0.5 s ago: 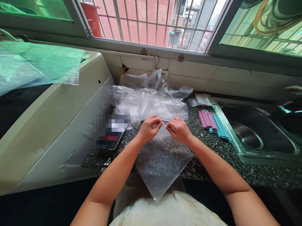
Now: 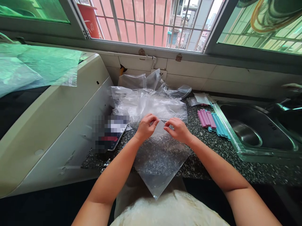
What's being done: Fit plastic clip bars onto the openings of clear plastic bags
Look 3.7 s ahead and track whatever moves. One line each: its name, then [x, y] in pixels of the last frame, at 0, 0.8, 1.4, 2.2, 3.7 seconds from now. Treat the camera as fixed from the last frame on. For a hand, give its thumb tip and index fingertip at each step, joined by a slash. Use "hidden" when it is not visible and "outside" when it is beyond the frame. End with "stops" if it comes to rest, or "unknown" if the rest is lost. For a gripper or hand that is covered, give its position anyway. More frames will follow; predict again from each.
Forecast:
clear plastic bag: [159, 158] [161, 149] [160, 145] stops
left hand: [158, 120]/[157, 124] [154, 117]/[153, 119] [151, 115]/[149, 117] stops
right hand: [164, 127]/[165, 128] [167, 125]/[168, 127] [170, 122]/[171, 125] [171, 122]/[171, 124] [177, 121]/[177, 123]

